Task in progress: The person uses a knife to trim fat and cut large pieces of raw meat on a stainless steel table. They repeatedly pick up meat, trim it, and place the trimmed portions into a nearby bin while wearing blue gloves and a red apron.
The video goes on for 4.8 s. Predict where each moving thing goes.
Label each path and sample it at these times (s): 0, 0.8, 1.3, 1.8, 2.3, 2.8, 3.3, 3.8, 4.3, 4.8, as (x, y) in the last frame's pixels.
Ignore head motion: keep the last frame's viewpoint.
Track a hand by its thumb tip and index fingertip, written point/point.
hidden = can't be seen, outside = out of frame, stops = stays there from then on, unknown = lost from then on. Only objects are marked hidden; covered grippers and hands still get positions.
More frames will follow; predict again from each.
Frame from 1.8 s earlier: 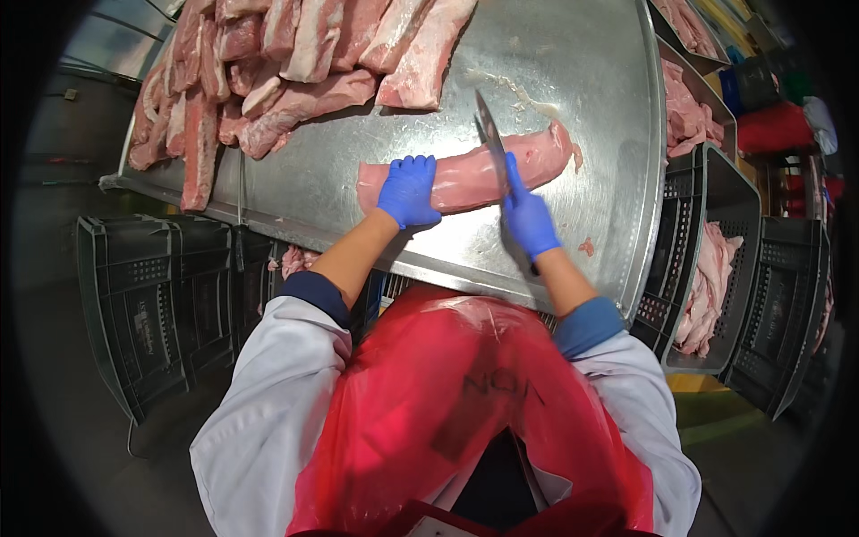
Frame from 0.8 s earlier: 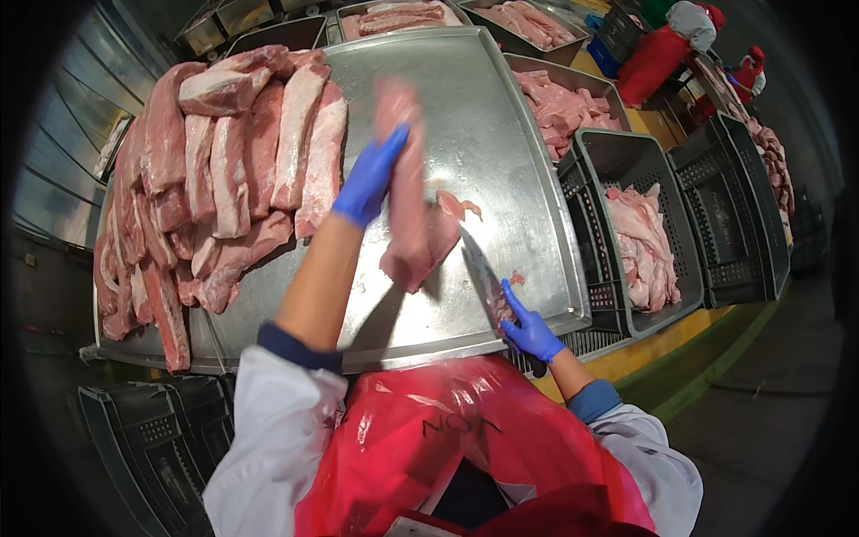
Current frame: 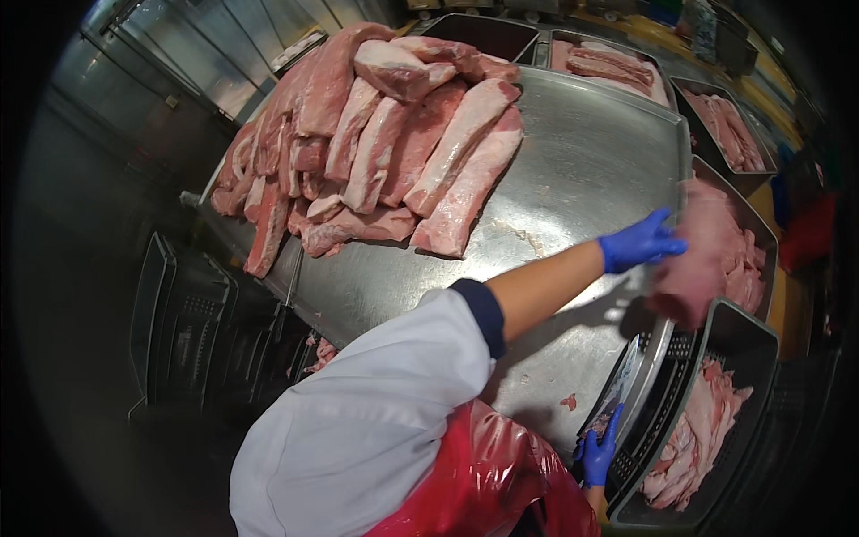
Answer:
large black-handled knife: (615, 392) (616, 425) (612, 416) (618, 438) (611, 420) (622, 266) (624, 251) (578, 309) (519, 391) (589, 441)
pork loin with fat cap: (472, 181) (488, 179) (514, 287) (529, 303) (520, 265) (541, 286) (542, 293) (540, 300) (545, 297) (524, 285)
left hand: (678, 248)/(670, 221) (493, 196)/(465, 157) (503, 309)/(515, 263) (553, 316)/(548, 258) (537, 273)/(544, 245) (566, 285)/(571, 242) (569, 291)/(578, 250) (573, 284)/(574, 243) (582, 278)/(572, 233) (537, 274)/(546, 277)
right hand: (589, 434)/(620, 407) (596, 461)/(628, 433) (584, 459)/(619, 433) (581, 477)/(620, 457) (584, 453)/(623, 433) (611, 272)/(634, 256) (611, 267)/(624, 254) (570, 321)/(598, 297) (501, 420)/(537, 394) (559, 472)/(600, 449)

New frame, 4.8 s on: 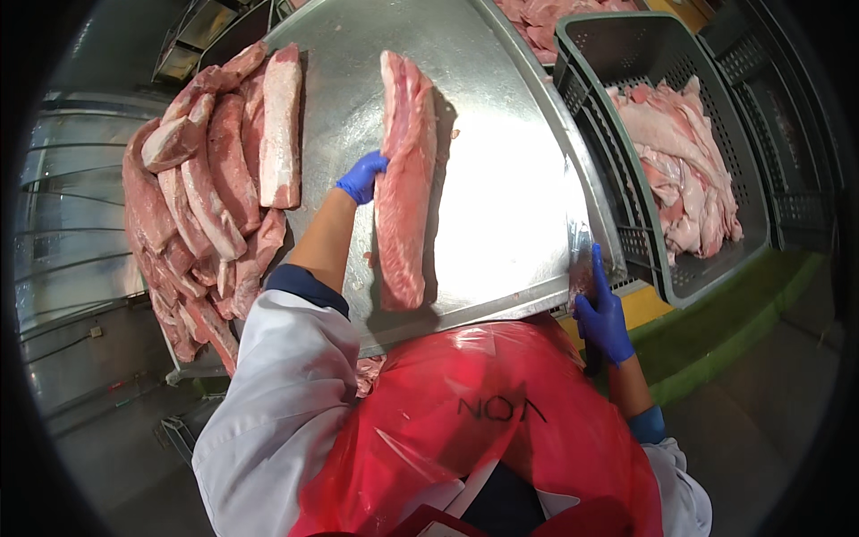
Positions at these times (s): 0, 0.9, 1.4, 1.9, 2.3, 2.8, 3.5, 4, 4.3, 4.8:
large black-handled knife: (580, 248) (436, 111) (445, 163) (399, 195) (440, 176) (392, 230) (395, 296) (358, 316) (353, 333) (354, 151)
pork loin with fat cap: (405, 177) (424, 203) (420, 205) (409, 216) (409, 216) (391, 222) (359, 251) (359, 251) (359, 251) (383, 234)
long pink meat strip: hidden hidden (389, 103) (335, 119) (361, 237) (354, 230) (326, 256) (263, 299) (208, 407) (326, 405)
left hand: (393, 160)/(408, 154) (415, 110)/(407, 114) (396, 97)/(395, 99) (322, 72)/(327, 63) (350, 227)/(335, 182) (349, 228)/(350, 222) (317, 231)/(323, 222) (238, 279)/(238, 267) (193, 433)/(187, 423) (370, 379)/(363, 373)
right hand: (582, 300)/(598, 247) (447, 123)/(444, 95) (464, 166)/(437, 142) (415, 205)/(396, 180) (484, 208)/(455, 164) (409, 233)/(378, 209) (422, 302)/(394, 275) (387, 328)/(364, 296) (384, 338)/(354, 314) (385, 162)/(350, 139)

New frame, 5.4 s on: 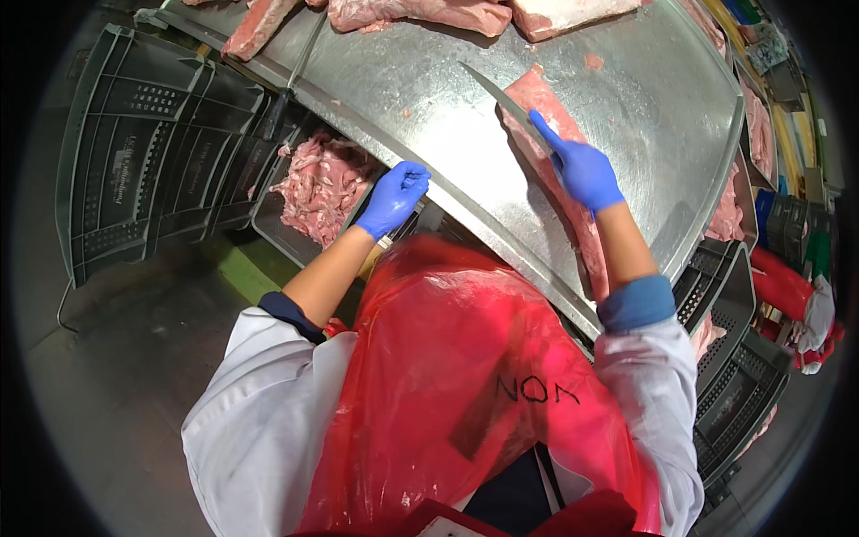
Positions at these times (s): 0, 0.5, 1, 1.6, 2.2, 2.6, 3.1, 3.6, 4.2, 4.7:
large black-handled knife: (517, 114) (543, 108) (579, 168) (638, 177) (578, 215) (543, 119) (600, 268) (640, 314) (632, 336) (648, 320)
pork loin with fat cap: (566, 181) (583, 180) (583, 180) (594, 177) (601, 180) (601, 180) (601, 180) (598, 193) (596, 170) (587, 196)
small meat trimming: hidden hidden hidden (553, 132) (548, 152) (531, 139) (412, 101) hidden hidden hidden
left hand: (426, 182)/(426, 173) (396, 189)/(396, 178) (405, 165)/(408, 154) (563, 140)/(546, 132) (539, 132)/(531, 138) (521, 129)/(517, 135) (412, 105)/(413, 106) (551, 180)/(582, 161) (586, 136)/(573, 103) (565, 232)/(566, 202)
right hand: (561, 155)/(540, 115) (582, 144)/(558, 106) (607, 200)/(585, 155) (634, 236)/(653, 192) (594, 254)/(591, 214) (566, 176)/(558, 133) (590, 321)/(609, 288) (603, 349)/(639, 336) (596, 365)/(631, 355) (617, 348)/(648, 335)

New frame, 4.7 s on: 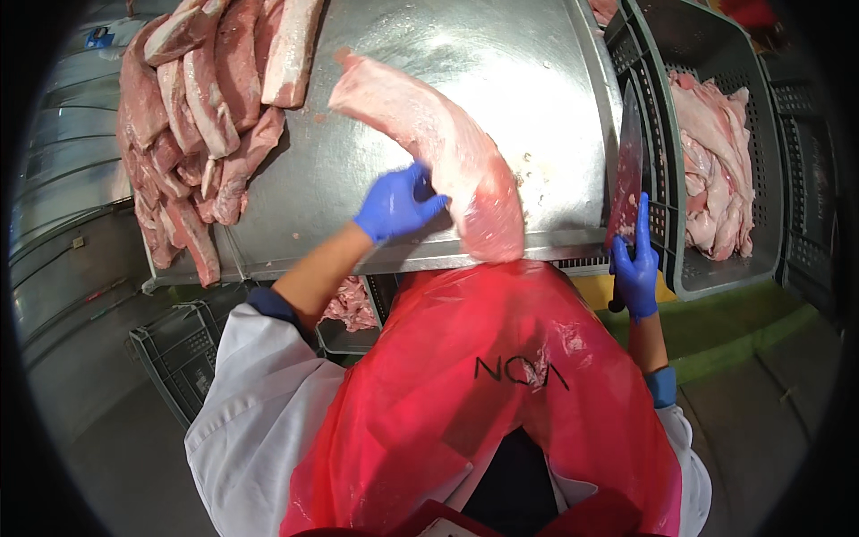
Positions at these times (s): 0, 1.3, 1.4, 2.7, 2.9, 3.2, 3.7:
large black-handled knife: (627, 181) (535, 154) (539, 182) (497, 140) (492, 150) (467, 134) (446, 161)
pork loin with fat cap: (450, 145) (438, 124) (439, 124) (446, 122) stops
pale fat strip: hidden hidden hidden (486, 66) (467, 71) (461, 71) (418, 72)
left hand: (446, 202)/(431, 175) (467, 142)/(440, 102) (466, 142)/(439, 102) (495, 63)/(496, 68) (480, 51)/(482, 56) (474, 39)/(473, 45) (408, 9)/(409, 11)
right hand: (618, 243)/(642, 197) (542, 201)/(555, 149) (546, 222)/(560, 171) (501, 160)/(505, 109) (501, 184)/(502, 130) (484, 171)/(480, 121) (471, 193)/(459, 146)

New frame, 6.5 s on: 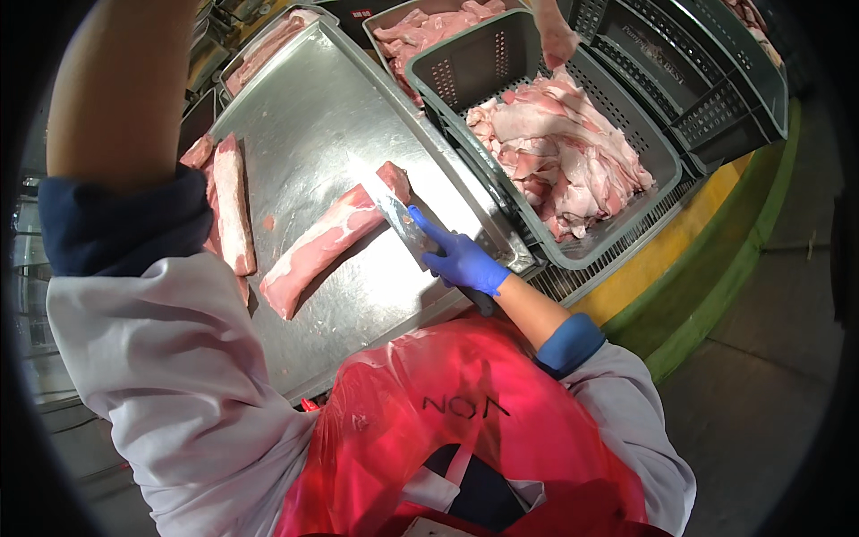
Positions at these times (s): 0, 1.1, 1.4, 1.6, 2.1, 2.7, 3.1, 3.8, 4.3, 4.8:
large black-handled knife: (399, 217) (373, 180) (400, 228) (372, 202) (393, 245) (419, 194) (356, 210) (357, 251) (356, 276) (344, 286)
pork loin with fat cap: (333, 235) (343, 245) (346, 264) (349, 265) (356, 266) stops
pale fat strip: hidden hidden hidden hidden hidden hidden (346, 212) (329, 217) (327, 235) (303, 255)
right hand: (427, 260)/(414, 208) (391, 209)/(379, 170) (416, 248)/(400, 209) (398, 236)/(386, 196) (401, 259)/(389, 219) (435, 237)/(434, 189) (374, 234)/(367, 197) (364, 260)/(352, 230) (368, 285)/(350, 255) (358, 294)/(337, 268)

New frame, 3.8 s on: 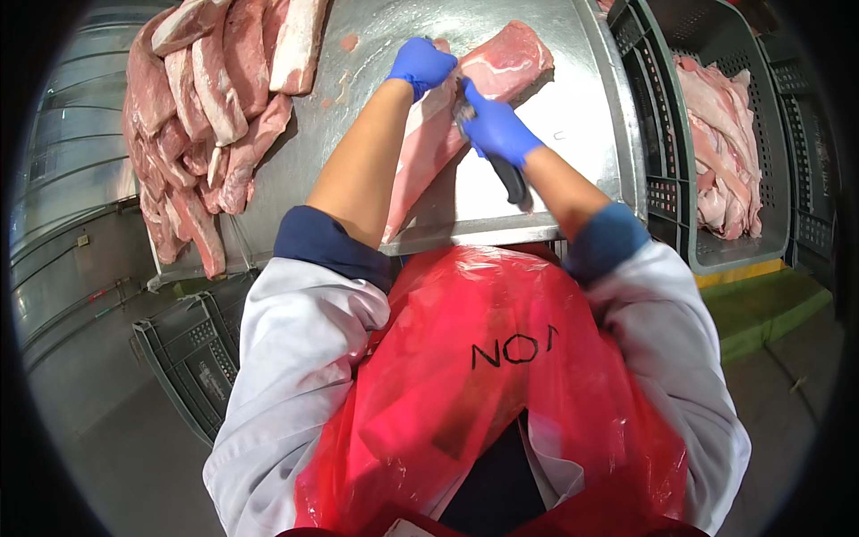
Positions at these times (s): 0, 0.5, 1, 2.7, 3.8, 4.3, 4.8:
large black-handled knife: (467, 114) (454, 143) (432, 147) (320, 230) (524, 77) (485, 76) (531, 82)
pork loin with fat cap: (446, 118) (446, 118) (446, 118) (446, 118) (458, 129) (467, 143) (501, 127)
pale fat strip: (444, 60) (429, 80) (399, 91) hidden hidden hidden hidden
left hand: (450, 61)/(445, 67) (425, 54)/(422, 60) (394, 39)/(395, 52) unknown
right hand: (473, 129)/(470, 88) (467, 160)/(455, 114) (448, 165)/(432, 122) (351, 235)/(317, 212) (527, 94)/(519, 61) (484, 107)/(493, 74) (534, 131)/(556, 78)

